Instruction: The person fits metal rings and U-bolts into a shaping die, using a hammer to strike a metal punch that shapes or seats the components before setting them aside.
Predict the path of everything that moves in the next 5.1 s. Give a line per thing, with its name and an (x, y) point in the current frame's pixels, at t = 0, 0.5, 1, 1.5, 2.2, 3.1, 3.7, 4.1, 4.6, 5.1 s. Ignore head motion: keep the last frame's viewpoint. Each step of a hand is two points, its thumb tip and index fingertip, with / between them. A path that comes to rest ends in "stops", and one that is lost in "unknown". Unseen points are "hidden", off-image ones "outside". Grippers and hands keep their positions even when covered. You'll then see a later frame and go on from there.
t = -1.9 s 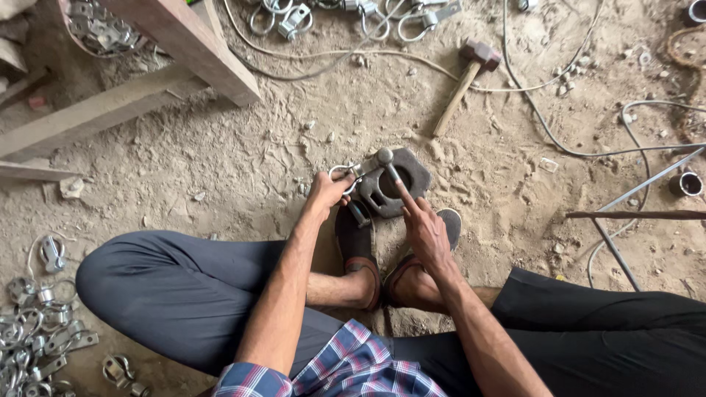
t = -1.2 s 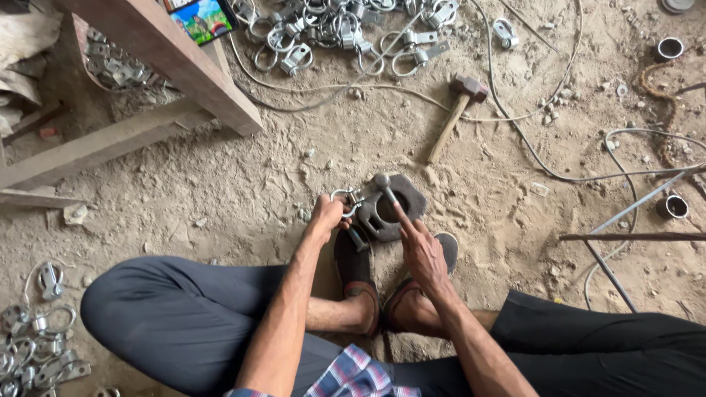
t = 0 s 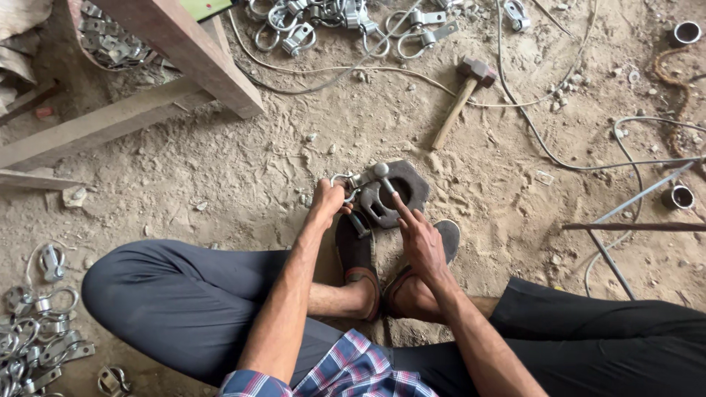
right hand: (399, 222)/(398, 190) (404, 220)/(404, 191) stops

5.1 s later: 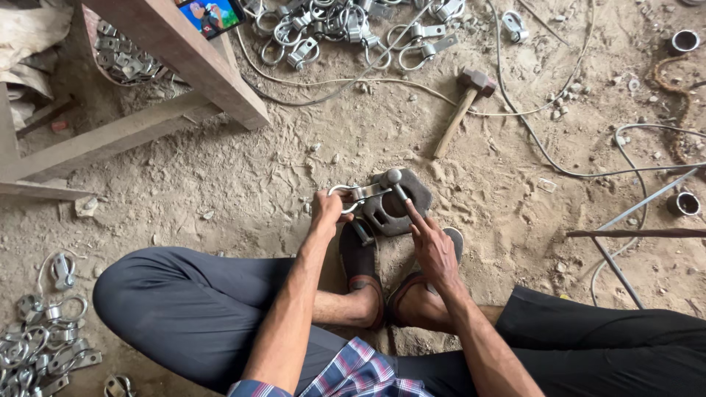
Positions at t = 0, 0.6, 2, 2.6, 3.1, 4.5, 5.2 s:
small ball-peen hammer with metal handle: (402, 195) (407, 196) (404, 227) (412, 215) (414, 219) (429, 235) (418, 217)
steel ring with folded bracket: (355, 195) (341, 177) hidden hidden hidden hidden hidden
left hand: (337, 197)/(350, 191) (340, 188)/(343, 172) (83, 289)/(82, 278) (139, 306)/(132, 305) (276, 298)/(272, 291) (389, 246)/(395, 227) (370, 221)/(391, 216)
right hand: (411, 227)/(410, 198) (413, 231)/(412, 203) (446, 223)/(441, 199) (447, 218)/(447, 196) (439, 245)/(438, 216) (450, 217)/(435, 206) (416, 223)/(401, 209)

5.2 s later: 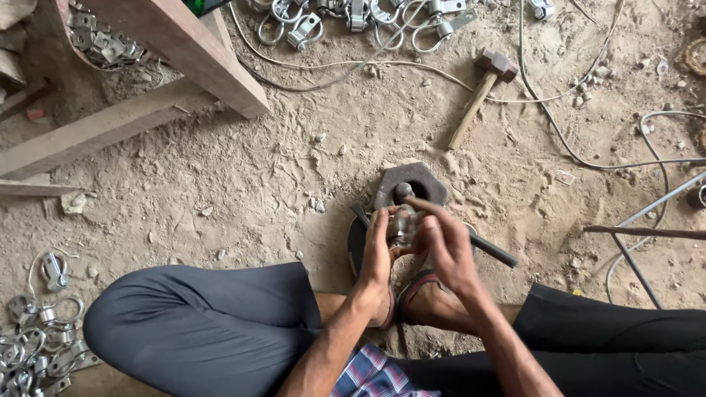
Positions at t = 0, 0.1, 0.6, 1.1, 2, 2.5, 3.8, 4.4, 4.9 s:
steel ring with folded bracket: (402, 226) (393, 232) (389, 226) (392, 217) (415, 226) (426, 237) (414, 235) (413, 236) (424, 225)
left hand: (378, 214)/(399, 208) (379, 214)/(404, 211) (393, 219)/(391, 212) (359, 212)/(382, 202) (412, 232)/(417, 233) (426, 240)/(426, 237) (419, 239)/(417, 242) (420, 239)/(417, 239) (429, 252)/(409, 223)
right hand: (426, 219)/(410, 202) (404, 230)/(392, 211) (397, 241)/(393, 203) (426, 227)/(416, 211) (431, 213)/(425, 208) (439, 217)/(431, 219) (422, 220)/(422, 216) (424, 218)/(419, 221) (454, 201)/(449, 201)

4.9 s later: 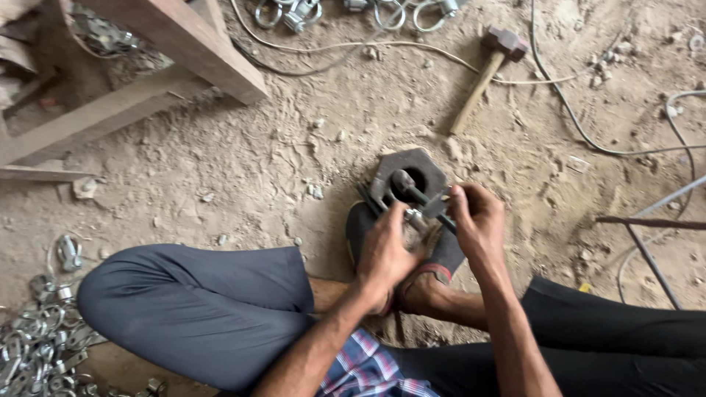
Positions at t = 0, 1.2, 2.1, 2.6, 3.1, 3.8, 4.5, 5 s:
small ball-peen hammer with metal handle: (441, 216) (414, 187) (400, 188) (405, 191) (407, 192) (414, 181) (405, 189) (409, 189)
steel ring with folded bracket: (424, 214) (371, 174) (363, 174) stops
left hand: (428, 242)/(408, 212) (367, 194)/(358, 162) (354, 191)/(352, 161) (364, 176)/(345, 163) (372, 185)/(357, 173) (376, 185)/(362, 173) (377, 188)/(361, 170) (378, 186)/(355, 165)
right hand: (455, 190)/(451, 189) (430, 216)/(431, 191) (422, 218)/(418, 194) (419, 219)/(418, 196) (418, 221)/(419, 195) (433, 216)/(426, 188) (418, 221)/(414, 188) (417, 223)/(416, 188)

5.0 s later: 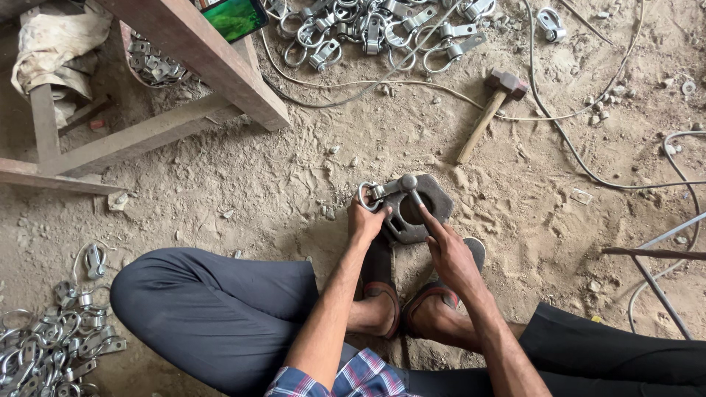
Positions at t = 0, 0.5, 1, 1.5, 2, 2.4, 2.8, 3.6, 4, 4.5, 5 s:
small ball-peen hammer with metal handle: (418, 202) (416, 205) (427, 205) (424, 202) (426, 201) (424, 201) (423, 201) (424, 200) (426, 200) (429, 197) (434, 190)
steel ring with folded bracket: (377, 193) (358, 192) (374, 193) (380, 194) stops
left hand: (390, 208)/(368, 188) (377, 207)/(364, 192) (389, 212)/(368, 202) (396, 209)/(380, 194) stops
right hand: (427, 240)/(425, 207) (425, 241)/(417, 207) (440, 230)/(430, 216) (436, 243)/(432, 206) (436, 240)/(433, 205) (436, 239)/(431, 204) (435, 240)/(430, 205) (434, 241)/(432, 204) (433, 241)/(433, 204) (442, 233)/(439, 202) (447, 226)/(444, 196)

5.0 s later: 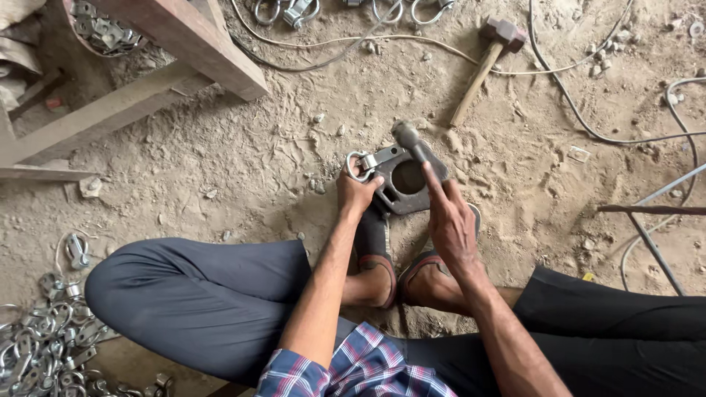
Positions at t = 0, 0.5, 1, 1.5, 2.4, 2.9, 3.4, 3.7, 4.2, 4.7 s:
left hand: (382, 178)/(366, 159) (384, 174)/(365, 153) (366, 162)/(366, 156) (371, 160)/(366, 157) (373, 171)/(362, 153) (375, 171)/(362, 155) (388, 181)/(371, 169) (390, 188)/(370, 164) (375, 159)/(364, 158) (373, 161)/(360, 163)

